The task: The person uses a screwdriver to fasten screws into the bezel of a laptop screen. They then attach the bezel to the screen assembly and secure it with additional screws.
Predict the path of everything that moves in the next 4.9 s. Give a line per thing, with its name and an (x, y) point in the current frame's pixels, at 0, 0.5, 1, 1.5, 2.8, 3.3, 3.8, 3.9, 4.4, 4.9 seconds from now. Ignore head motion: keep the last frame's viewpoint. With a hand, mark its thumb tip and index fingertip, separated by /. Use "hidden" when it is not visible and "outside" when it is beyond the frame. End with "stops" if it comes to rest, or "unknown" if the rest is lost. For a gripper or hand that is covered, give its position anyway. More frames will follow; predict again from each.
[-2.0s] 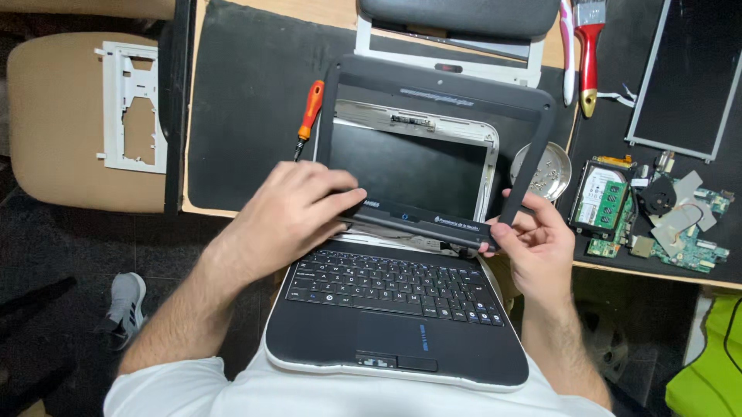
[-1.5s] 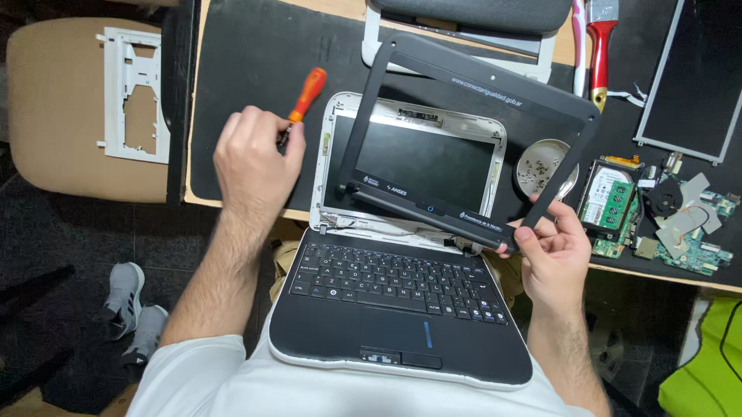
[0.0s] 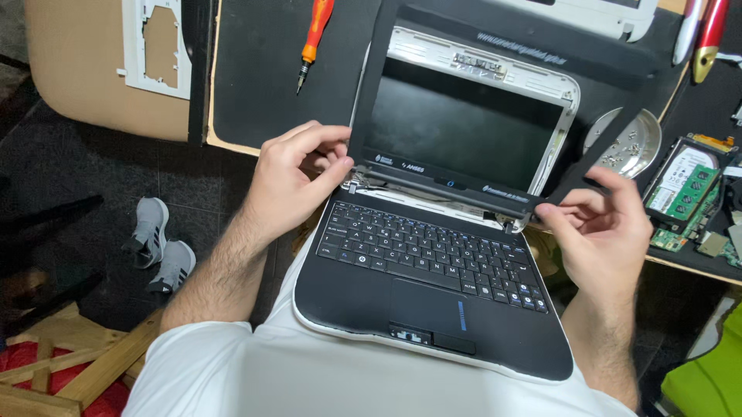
black screen bezel: (492, 102) (522, 99) (506, 105) (465, 130) (459, 130) (457, 131) (455, 111) (458, 108) (456, 105) (460, 109)
black and white laptop: (441, 213) (441, 213) (441, 213) (441, 213) (432, 212) (430, 212) (429, 203) (430, 201) (430, 197) (432, 205)
left hand: (346, 158)/(354, 139) (362, 172)/(363, 126) (347, 173)/(358, 125) (333, 172)/(345, 157) (341, 170)/(343, 139) (350, 166)/(343, 147) (339, 171)/(339, 168) (339, 165)/(336, 164) (327, 166)/(337, 154) (370, 187)/(343, 137)
right hand: (542, 206)/(588, 173) (560, 205)/(609, 181) (547, 213)/(592, 185) (528, 222)/(564, 190) (523, 217)/(554, 173) (527, 231)/(547, 183) (526, 219)/(548, 171) (529, 214)/(555, 167) (527, 211)/(549, 162) (509, 214)/(546, 166)

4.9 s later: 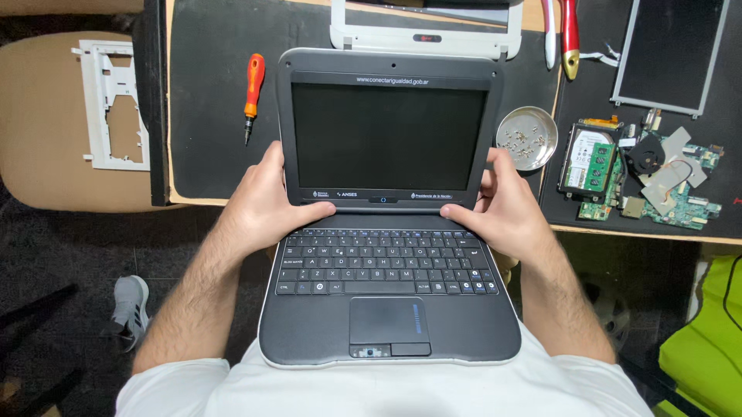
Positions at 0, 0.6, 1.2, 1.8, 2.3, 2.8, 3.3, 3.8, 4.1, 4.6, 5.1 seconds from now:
left hand: (324, 212)/(293, 174) (317, 203)/(303, 163) (295, 198)/(306, 158) (327, 209)/(286, 157) (318, 197)/(299, 153) (280, 175)/(295, 164) (281, 151)/(295, 142) (285, 123)/(298, 92) (289, 122)/(302, 95) (286, 88)/(300, 69) (283, 72)/(299, 65)
right hand: (454, 214)/(474, 167) (458, 212)/(461, 156) (470, 210)/(471, 161) (446, 208)/(479, 159) (435, 206)/(461, 149) (470, 172)/(463, 152) (477, 135)/(467, 116) (473, 116)/(455, 101) (473, 112)/(458, 93) (478, 89)/(465, 69) (484, 67)/(470, 50)

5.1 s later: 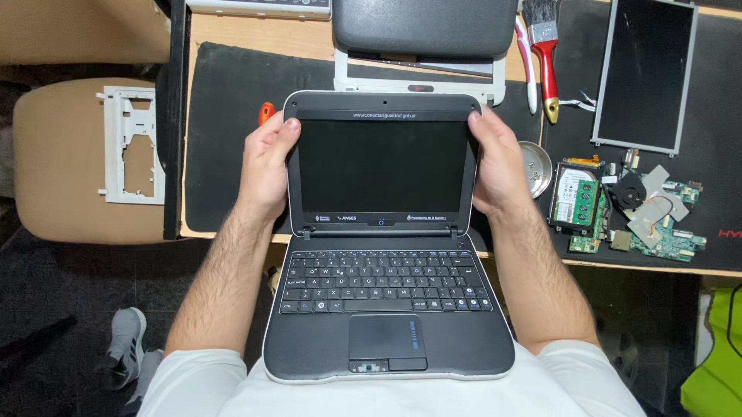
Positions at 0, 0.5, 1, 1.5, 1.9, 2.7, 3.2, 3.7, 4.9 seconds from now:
black screen bezel: (383, 162) (387, 161) (389, 217) (387, 213) (393, 214) (390, 211) (392, 208) (394, 207) (395, 194)
black and white laptop: (381, 241) (383, 240) (386, 265) (384, 265) (384, 268) (382, 270) (378, 272) (379, 271) (388, 248)
left hand: (292, 121)/(306, 114) (300, 106)/(318, 101) (284, 208)/(312, 195) (282, 208)/(309, 193) (280, 202)/(316, 187) (316, 194)/(320, 186) (358, 183)/(353, 181) (359, 180)/(352, 178) (292, 215)/(283, 201)
right hand: (471, 116)/(458, 102) (484, 107)/(467, 92) (529, 211)/(491, 197) (511, 206)/(491, 194) (517, 204)/(502, 187) (471, 192)/(476, 188) (458, 186)/(456, 182) (442, 180)/(445, 184) (476, 226)/(507, 195)

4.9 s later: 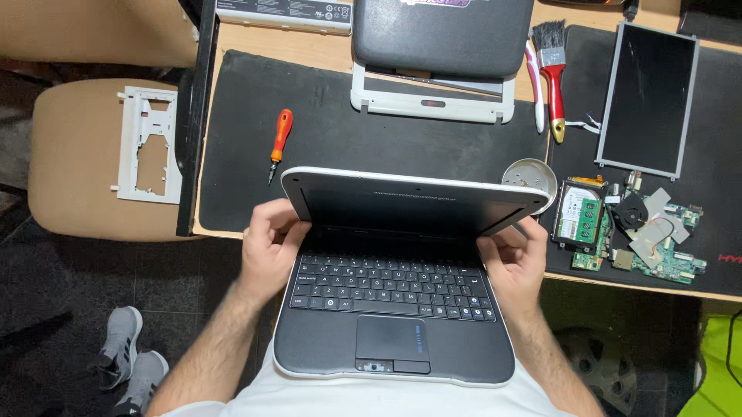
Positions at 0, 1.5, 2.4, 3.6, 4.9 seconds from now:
black and white laptop: (397, 257) (414, 235) (404, 264) (395, 267) (395, 267)
orange-handled screwdriver: (279, 145) (279, 145) (279, 145) (279, 145) (484, 218)
left hand: (305, 220)/(297, 206) (338, 191)/(352, 164) (364, 216)/(359, 153) (383, 259)/(403, 159) (431, 205)/(429, 185)
right hand: (483, 241)/(515, 212) (517, 304)/(508, 259) (468, 273)/(455, 260) (435, 267)/(414, 163) (474, 217)/(458, 210)

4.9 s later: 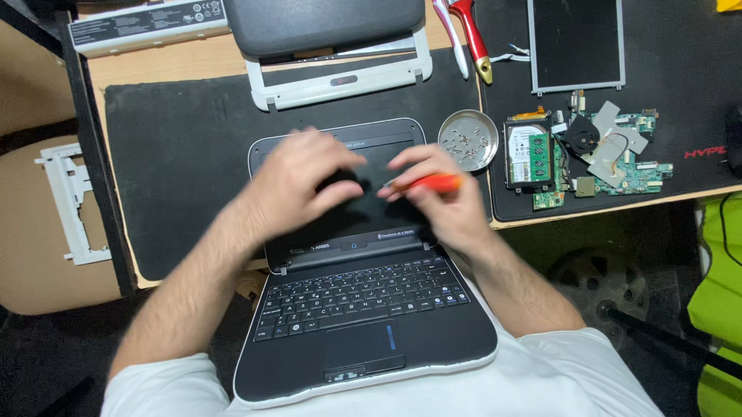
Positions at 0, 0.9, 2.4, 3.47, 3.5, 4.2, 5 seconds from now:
orange-handled screwdriver: (422, 185) (495, 138) (409, 118) (281, 100) (281, 100) (283, 97) (273, 107)
left hand: (365, 187)/(358, 166) (325, 136)/(321, 137) (254, 134)/(264, 130) (258, 152)/(254, 151) (259, 152)/(254, 151) (257, 149)/(250, 156) (243, 159)/(246, 144)
right hand: (411, 188)/(397, 183) (478, 128)/(502, 126) (386, 121)/(408, 84) (252, 119)/(253, 67) (252, 119)/(253, 67) (251, 121)/(254, 62) (252, 125)/(237, 61)

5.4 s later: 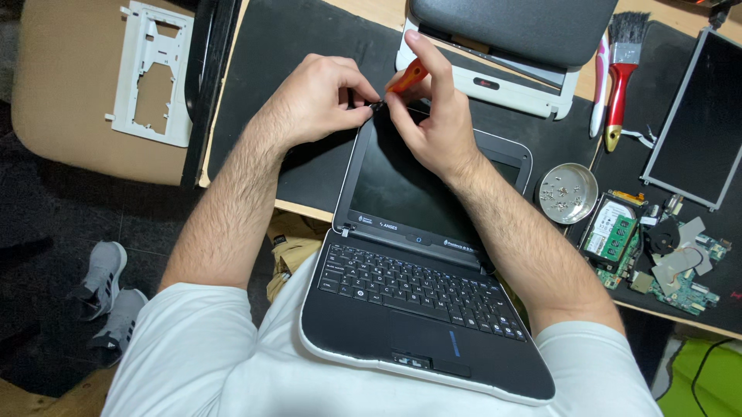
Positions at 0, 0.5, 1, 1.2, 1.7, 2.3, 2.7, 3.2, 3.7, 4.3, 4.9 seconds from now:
orange-handled screwdriver: (401, 83) (393, 87) (386, 88) (381, 89) (375, 90) (384, 86) stops
right hand: (392, 95)/(411, 38) (390, 94)/(392, 50) (388, 98)/(374, 58) (386, 96)/(369, 59) (377, 100)/(367, 66) (381, 95)/(385, 62) (380, 93)/(377, 69) (375, 87)/(391, 70) (386, 85)/(392, 61) (390, 85)/(391, 67) (388, 82)/(383, 67)

